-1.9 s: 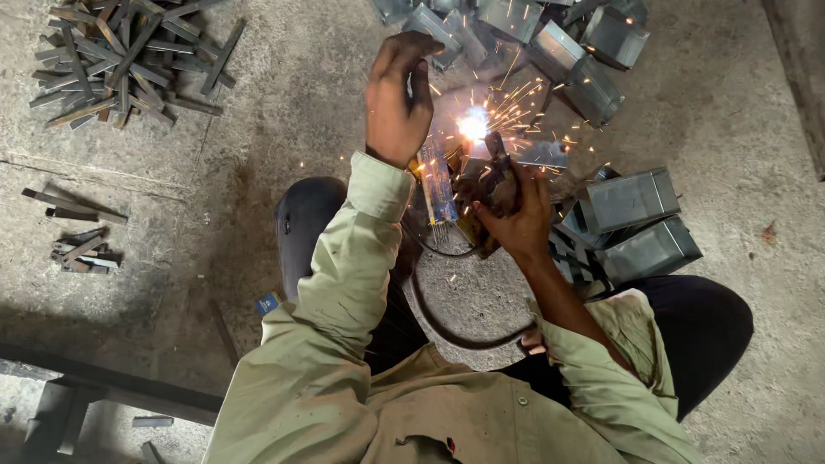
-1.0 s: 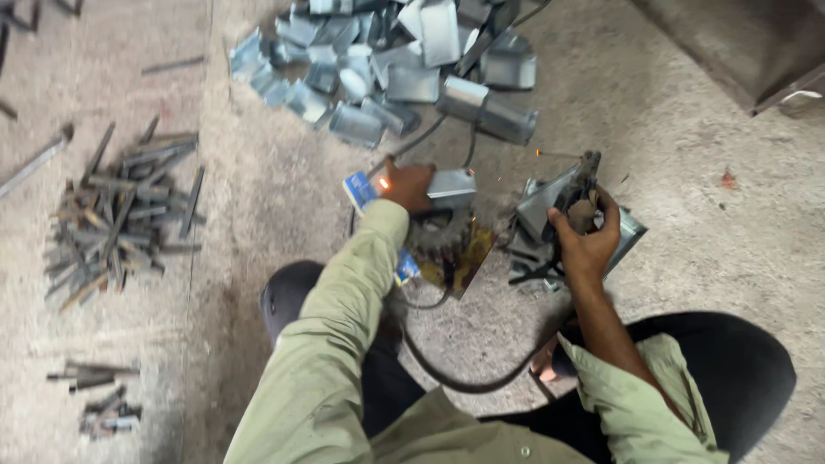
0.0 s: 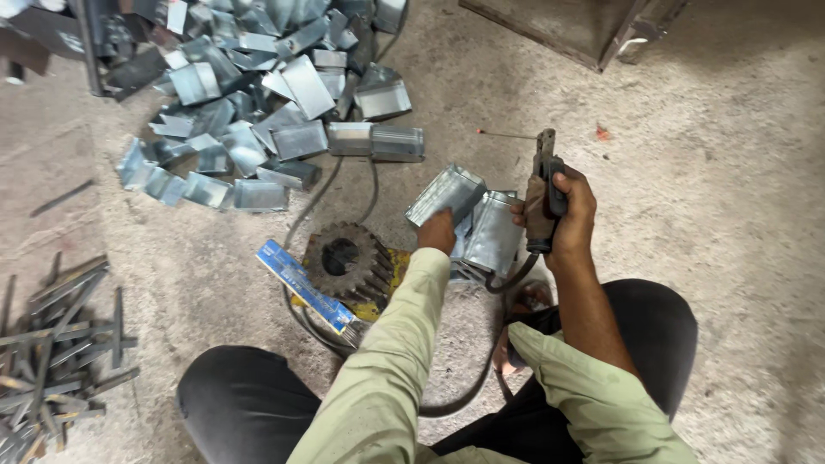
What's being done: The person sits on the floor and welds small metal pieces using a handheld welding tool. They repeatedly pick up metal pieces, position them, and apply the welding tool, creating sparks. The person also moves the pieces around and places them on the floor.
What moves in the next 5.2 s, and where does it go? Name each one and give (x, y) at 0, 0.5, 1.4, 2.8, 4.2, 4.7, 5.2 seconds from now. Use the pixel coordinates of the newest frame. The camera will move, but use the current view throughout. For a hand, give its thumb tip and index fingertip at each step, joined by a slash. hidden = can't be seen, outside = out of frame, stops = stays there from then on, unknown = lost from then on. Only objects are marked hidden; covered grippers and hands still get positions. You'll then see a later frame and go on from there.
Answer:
welding electrode holder with cable: (543, 193) (483, 212) (414, 235) (408, 241) (414, 234) (400, 237) (401, 239)
galvanized sheet metal box: (446, 200) (354, 241) hidden (325, 243) (337, 223) stops
left hand: (444, 225)/(448, 212) (323, 245)/(323, 217) (270, 209)/(266, 197) (259, 210)/(255, 194) (335, 222)/(327, 222) (342, 217)/(341, 222) (345, 216)/(342, 222)
right hand: (565, 179)/(547, 173) (470, 208)/(495, 186) (398, 255)/(414, 218) (396, 258)/(404, 218) (400, 264)/(418, 217) (390, 266)/(402, 217) (392, 268)/(399, 220)

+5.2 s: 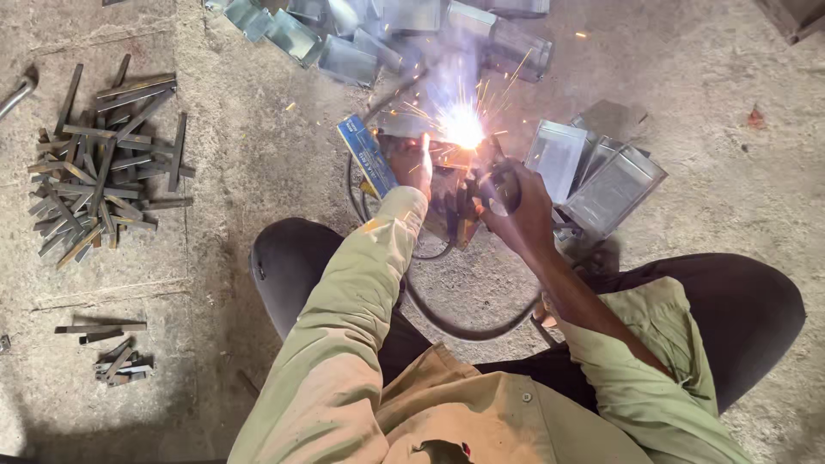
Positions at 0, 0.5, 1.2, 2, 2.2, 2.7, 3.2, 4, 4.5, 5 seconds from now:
welding electrode holder with cable: (500, 180) (523, 168) (526, 166) (518, 170) (518, 167) (552, 158) (446, 194) (437, 192) (509, 156) (591, 166)
galvanized sheet metal box: (423, 142) (425, 140) (438, 149) (447, 166) (447, 166) (447, 166) (447, 166) (447, 166) (447, 166) (410, 57)
left hand: (425, 135)/(420, 142) (425, 137)/(419, 133) (427, 151)/(441, 131) (411, 101)/(414, 86) (402, 98)/(408, 86) (392, 96)/(397, 79) (292, 104)/(291, 87) (279, 115)/(275, 98) (343, 126)/(331, 96) (385, 71)/(388, 18)
right hand: (478, 209)/(506, 159) (498, 191)/(539, 146) (496, 192)/(535, 151) (493, 194)/(527, 149) (492, 195)/(527, 151) (528, 167)/(568, 139) (439, 229)/(461, 173) (430, 221)/(445, 173) (485, 185)/(522, 143) (559, 185)/(612, 154)

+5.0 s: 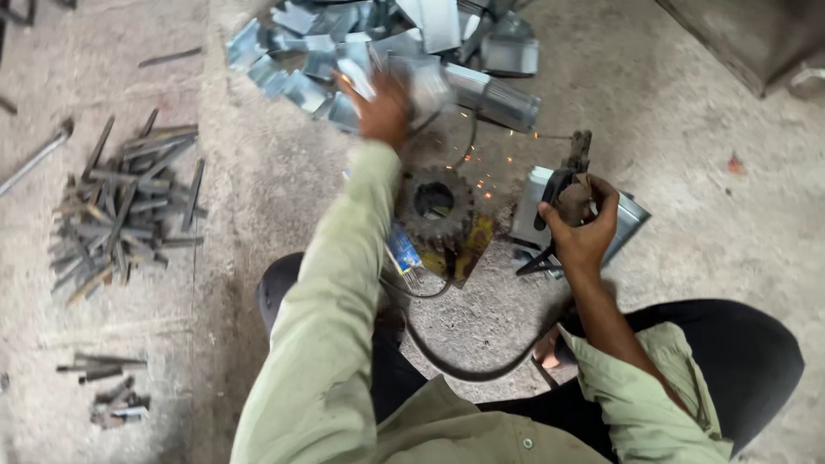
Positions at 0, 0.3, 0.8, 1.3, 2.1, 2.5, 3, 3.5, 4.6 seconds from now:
welding electrode holder with cable: (571, 187) (628, 173) (672, 177) (667, 182) (483, 210) stops
galvanized sheet metal box: (616, 222) (609, 216) (597, 206) (578, 204) (401, 191) (408, 184) (411, 183) (414, 181) hidden
left hand: (383, 100)/(387, 54) (479, 59)/(456, 25) (579, 241)/(577, 215) (549, 198)/(553, 178) (411, 235)/(411, 194) (429, 225)/(420, 216) (433, 225)/(429, 213) (435, 219)/(424, 195) (435, 227)/(428, 218)
right hand: (543, 204)/(590, 176) (608, 187)/(653, 167) (650, 191)/(706, 162) (636, 196)/(692, 167) (463, 232)/(493, 192) (461, 233)/(490, 194) (466, 224)/(480, 193) (464, 231)/(491, 191) (475, 218)/(495, 192)

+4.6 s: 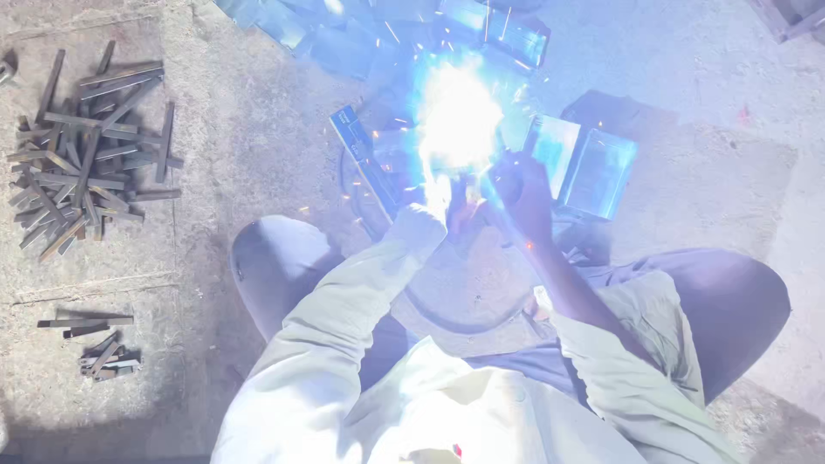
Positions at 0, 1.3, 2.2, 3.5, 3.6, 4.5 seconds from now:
welding electrode holder with cable: (503, 178) (388, 172) (401, 163) (472, 156) stops
galvanized sheet metal box: hidden (427, 132) (415, 144) (401, 131) (402, 134) (398, 140)
left hand: (443, 191)/(435, 181) (461, 185)/(448, 168) (465, 179)/(453, 163) (380, 130)/(398, 109) (383, 133)/(396, 107) (344, 94)/(353, 72)
right hand: (492, 184)/(515, 155) (393, 208)/(395, 153) (402, 200)/(413, 146) (443, 190)/(490, 143) (439, 190)/(484, 141) (439, 188)/(481, 136)

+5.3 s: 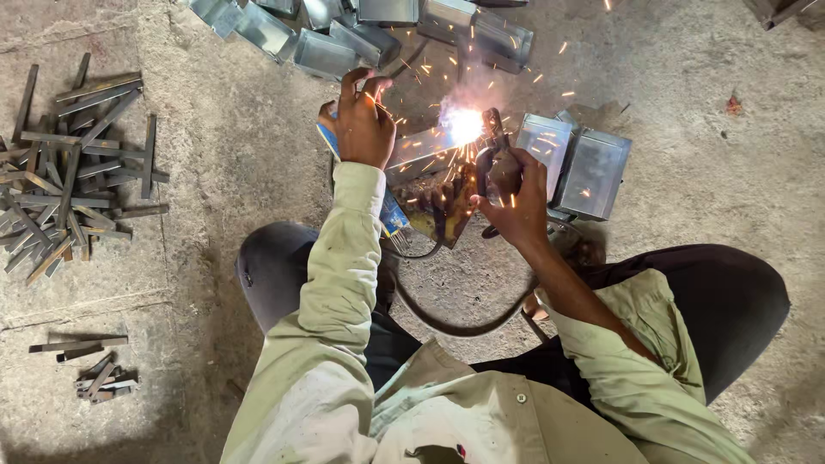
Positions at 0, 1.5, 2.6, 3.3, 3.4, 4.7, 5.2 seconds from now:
welding electrode holder with cable: (499, 161) (418, 180) (413, 187) (413, 182) (413, 183) (640, 131) (698, 113)
galvanized sheet metal box: (541, 150) (541, 150) (541, 150) (541, 150) (541, 150) (541, 150) (515, 146)
left hand: (376, 103)/(388, 84) (232, 123)/(237, 100) (248, 119)/(252, 93) (253, 120)/(257, 92) (252, 121)/(257, 94) outside (494, 154)/(482, 143)
right hand: (474, 198)/(515, 148) (413, 216)/(424, 160) (410, 221)/(420, 170) (411, 218)/(423, 163) (412, 219)/(425, 164) (627, 141)/(660, 124) (722, 114)/(707, 100)

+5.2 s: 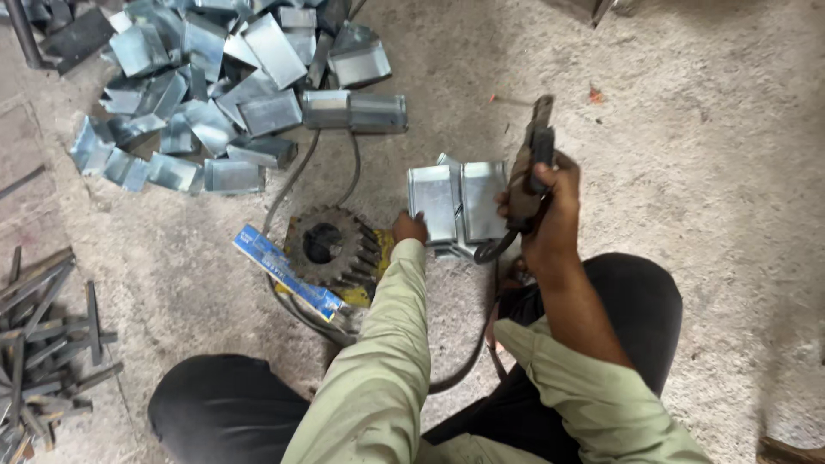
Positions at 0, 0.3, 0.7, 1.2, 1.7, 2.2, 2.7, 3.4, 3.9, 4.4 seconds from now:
welding electrode holder with cable: (532, 165) (524, 170) (466, 239) (420, 272) (388, 276) (375, 273) (381, 267) (393, 262) (301, 319) (302, 312)
galvanized sheet metal box: (433, 202) (431, 216) (342, 240) (337, 281) (314, 265) (319, 254) (336, 243) (321, 260) (343, 251) (343, 247)
left hand: (419, 213)/(406, 206) (412, 209)/(407, 203) (337, 236)/(336, 214) (344, 305)/(342, 265) (352, 299)/(343, 280) (361, 291)/(352, 277) (372, 288)/(368, 277) (364, 290)/(375, 258) (355, 283)/(364, 260) (356, 282)/(365, 260)
right hand: (545, 167)/(540, 147) (529, 170)/(537, 154) (463, 247)/(480, 213) (403, 275)/(424, 247) (375, 304)/(395, 255) (368, 302)/(378, 252) (374, 297)/(386, 246) (376, 280)/(404, 244) (304, 351)/(296, 302) (306, 341)/(301, 295)

